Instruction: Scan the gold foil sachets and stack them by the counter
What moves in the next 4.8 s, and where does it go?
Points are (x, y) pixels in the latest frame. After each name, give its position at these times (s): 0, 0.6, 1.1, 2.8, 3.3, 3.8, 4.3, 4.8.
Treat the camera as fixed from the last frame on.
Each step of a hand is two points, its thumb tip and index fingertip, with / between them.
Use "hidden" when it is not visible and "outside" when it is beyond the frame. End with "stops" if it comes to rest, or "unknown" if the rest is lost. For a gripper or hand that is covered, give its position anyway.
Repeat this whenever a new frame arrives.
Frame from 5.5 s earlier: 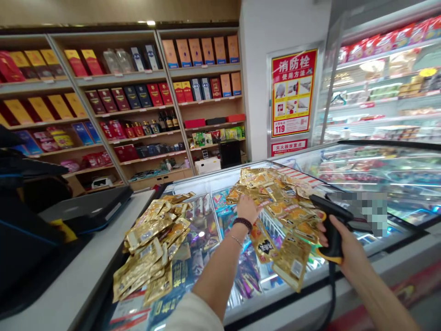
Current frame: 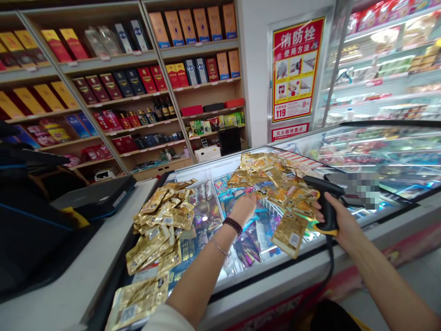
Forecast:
black and yellow barcode scanner: (325, 200) (317, 201) (305, 206) hidden hidden hidden (323, 197) (326, 197)
gold foil sachet: (265, 193) (237, 185) (229, 189) (200, 190) (155, 238) (153, 240) stops
left hand: (251, 201)/(254, 197) (229, 188)/(231, 189) (217, 192)/(223, 193) (192, 192)/(193, 189) (138, 236)/(135, 223) (141, 228)/(137, 218) (244, 183)/(242, 175) (259, 181)/(252, 175)
right hand: (321, 192)/(315, 196) (311, 195)/(311, 200) (296, 196)/(299, 204) unknown

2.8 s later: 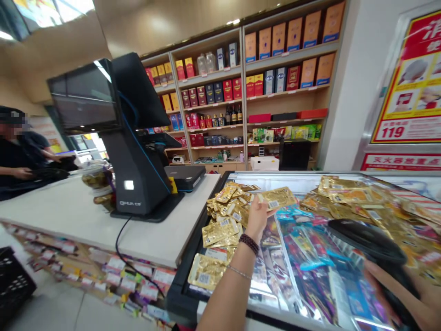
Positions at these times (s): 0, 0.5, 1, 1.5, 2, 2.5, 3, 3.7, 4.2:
black and yellow barcode scanner: hidden hidden hidden outside outside outside outside (356, 246) (355, 248)
gold foil sachet: (277, 200) (223, 225) stops
gold foil sachet: hidden hidden hidden hidden (346, 209) (341, 216) (314, 212) (292, 201) (288, 203)
left hand: (270, 198)/(269, 196) (213, 217)/(211, 205) (220, 212)/(217, 202) (339, 212)/(334, 201) (354, 216)/(341, 205) (342, 235)/(338, 219) (318, 221)/(303, 213) (288, 205)/(285, 203) (283, 205)/(279, 203)

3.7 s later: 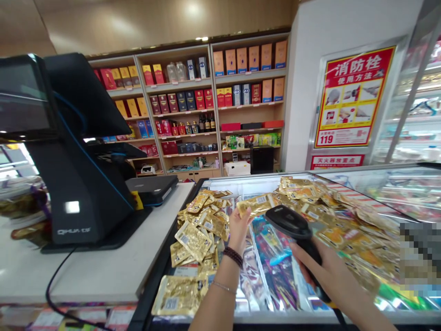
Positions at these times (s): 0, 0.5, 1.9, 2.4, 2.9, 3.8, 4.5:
black and yellow barcode scanner: (300, 236) (299, 239) hidden (315, 238) (412, 264) (416, 262) (337, 246)
gold foil sachet: (255, 204) (253, 206) (201, 225) (195, 242) (194, 238) stops
left hand: (252, 208)/(250, 207) (248, 208)/(246, 207) (193, 222)/(191, 208) (180, 250)/(182, 228) (280, 213)/(280, 201) unknown

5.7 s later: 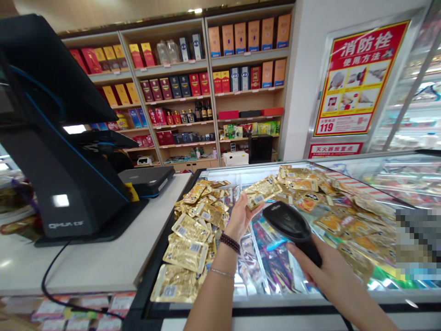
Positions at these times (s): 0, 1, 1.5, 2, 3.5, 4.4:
black and yellow barcode scanner: (295, 233) hidden hidden (423, 258) hidden (297, 231)
gold foil sachet: (262, 191) (195, 219) (190, 237) (192, 229) stops
gold foil sachet: hidden hidden hidden (315, 199) (284, 202) (263, 196)
left hand: (246, 191)/(252, 192) (189, 209)/(189, 206) (182, 227)/(179, 216) (267, 206)/(267, 195) (281, 204)/(282, 204) (256, 195)/(259, 198)

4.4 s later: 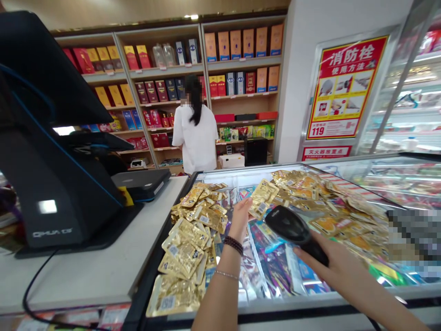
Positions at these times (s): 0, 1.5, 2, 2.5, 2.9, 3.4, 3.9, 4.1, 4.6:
black and yellow barcode scanner: (296, 233) hidden hidden hidden outside outside outside outside (371, 241)
gold foil sachet: (262, 199) (204, 213) (187, 231) (183, 232) stops
gold foil sachet: hidden hidden hidden hidden (308, 187) (310, 186) (303, 207) (299, 213) (273, 203)
left hand: (255, 197)/(258, 200) (196, 208)/(199, 206) (174, 228)/(175, 220) (276, 198)/(278, 188) (301, 194)/(301, 184) (303, 192)/(303, 190) (304, 207)/(302, 206) (306, 222)/(296, 211) (272, 207)/(267, 205)

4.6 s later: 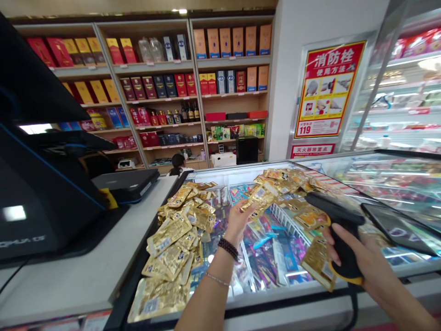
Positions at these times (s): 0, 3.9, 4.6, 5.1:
black and yellow barcode scanner: (341, 232) hidden (390, 238) (391, 241)
gold foil sachet: (258, 200) (156, 242) stops
gold foil sachet: hidden hidden (285, 185) (272, 190)
left hand: (256, 204)/(253, 202) (285, 180)/(283, 175) (290, 195)/(289, 195) unknown

